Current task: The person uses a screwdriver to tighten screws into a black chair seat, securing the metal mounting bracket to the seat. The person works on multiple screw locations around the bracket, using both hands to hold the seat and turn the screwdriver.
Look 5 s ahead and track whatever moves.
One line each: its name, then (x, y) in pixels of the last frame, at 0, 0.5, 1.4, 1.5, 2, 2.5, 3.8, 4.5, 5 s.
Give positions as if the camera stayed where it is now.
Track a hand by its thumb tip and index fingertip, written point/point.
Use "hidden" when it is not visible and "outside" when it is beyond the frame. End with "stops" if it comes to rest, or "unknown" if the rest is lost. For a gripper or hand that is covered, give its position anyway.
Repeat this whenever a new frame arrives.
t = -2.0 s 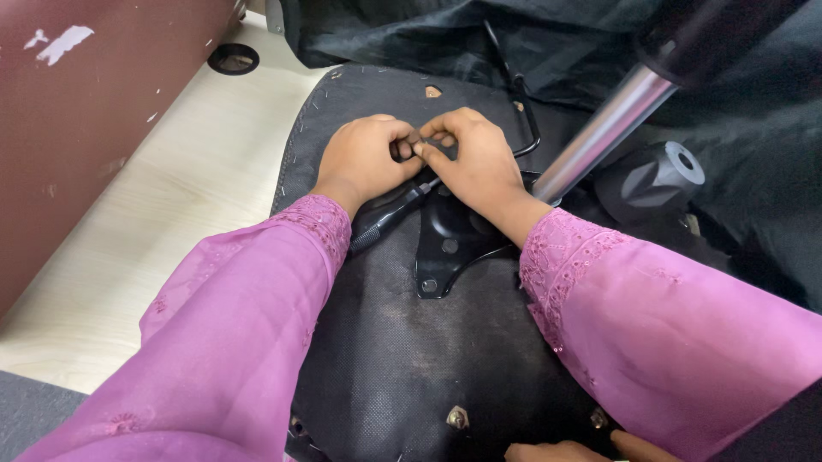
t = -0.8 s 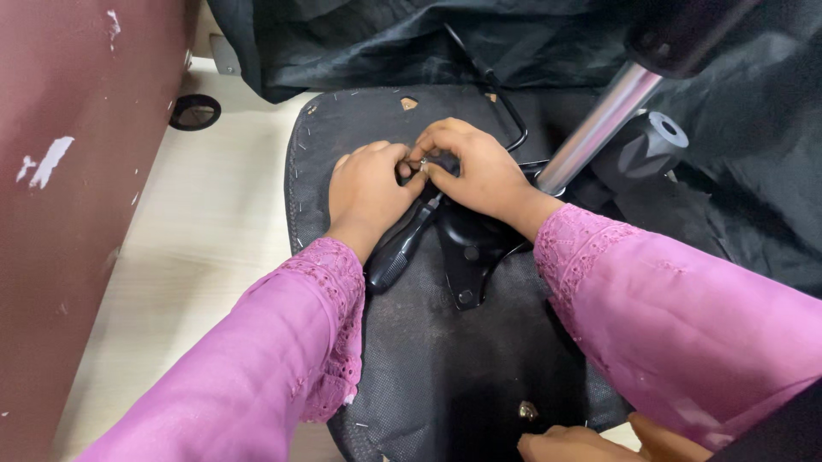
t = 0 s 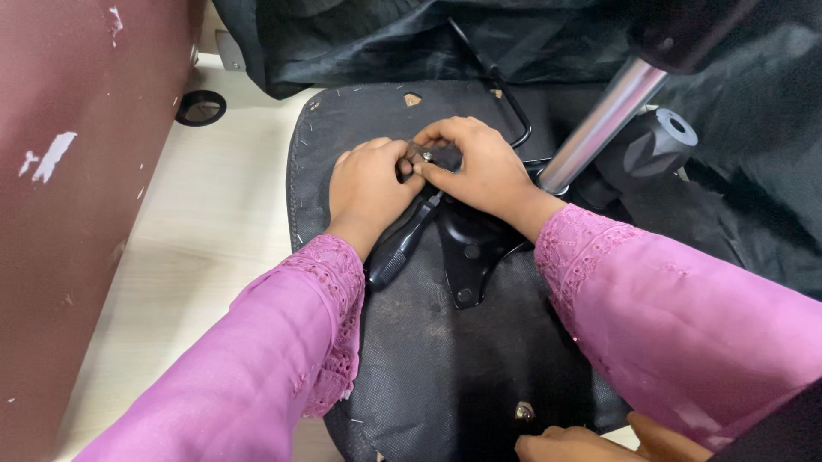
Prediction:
black-handled screwdriver: (407, 240) (407, 240) (407, 240) (407, 240) (413, 233) (440, 229) (420, 216) (386, 211) (468, 242)
long silver screw: (426, 158) (426, 163) (487, 198) (533, 237) (579, 246) (583, 260) stops
black chair seat with metal bracket and post: (520, 263) (520, 263) (520, 263) (520, 263) (520, 263) (508, 268) (525, 276) (520, 270) (532, 280)
left hand: (418, 175)/(410, 169) (420, 176)/(408, 171) (435, 182)/(427, 177) (436, 184)/(429, 182) (439, 218)/(431, 188) (503, 271)/(504, 211) (467, 244)/(454, 202) (459, 245)/(401, 199) (450, 189)/(413, 173)
right hand: (423, 169)/(424, 146) (428, 169)/(417, 149) (506, 209)/(500, 196) (546, 238)/(540, 217) (580, 263)/(587, 239) (576, 255)/(596, 218) (573, 281)/(580, 252) (586, 261)/(591, 237) (578, 309)/(610, 260)

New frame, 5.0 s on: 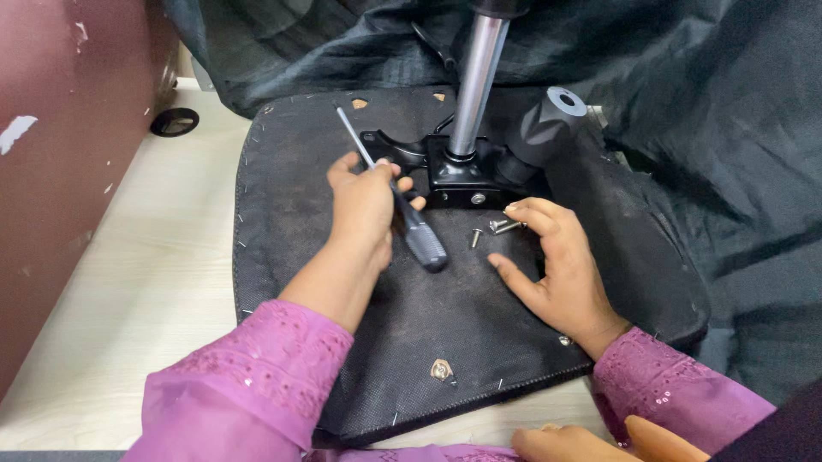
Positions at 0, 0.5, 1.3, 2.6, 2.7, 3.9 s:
black-handled screwdriver: (401, 205) (524, 189) (641, 224) (608, 240) (609, 249) (650, 286)
black chair seat with metal bracket and post: (455, 236) (455, 236) (454, 235) (436, 240) stops
left hand: (388, 163)/(360, 153) (470, 190)/(436, 141) (415, 216)/(378, 161) (543, 362)/(538, 322) (545, 364)/(540, 339) (545, 365)/(550, 350)
right hand: (498, 261)/(515, 210) (541, 234)/(564, 200) (627, 176)/(642, 189) (635, 188)/(616, 148) (631, 208)/(612, 161) (687, 238)/(650, 224)

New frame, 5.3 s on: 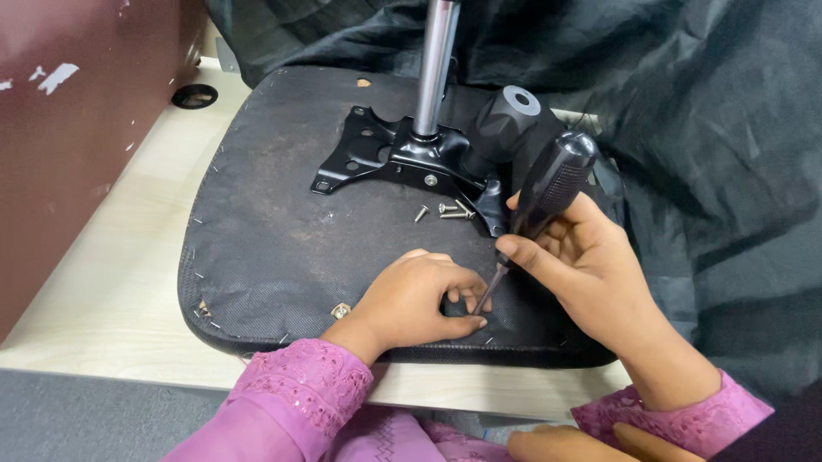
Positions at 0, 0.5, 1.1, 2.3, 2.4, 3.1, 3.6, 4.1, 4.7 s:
black-handled screwdriver: (528, 221) (517, 224) (548, 237) (529, 229) (518, 231) (523, 232) (535, 239) (532, 230) (520, 235)
right hand: (509, 247)/(514, 203) (521, 251)/(505, 198) (522, 255)/(521, 190) (518, 250)/(519, 194) (522, 254)/(514, 197) (520, 256)/(517, 186) (502, 267)/(509, 212) (510, 256)/(511, 208) (509, 258)/(492, 221)

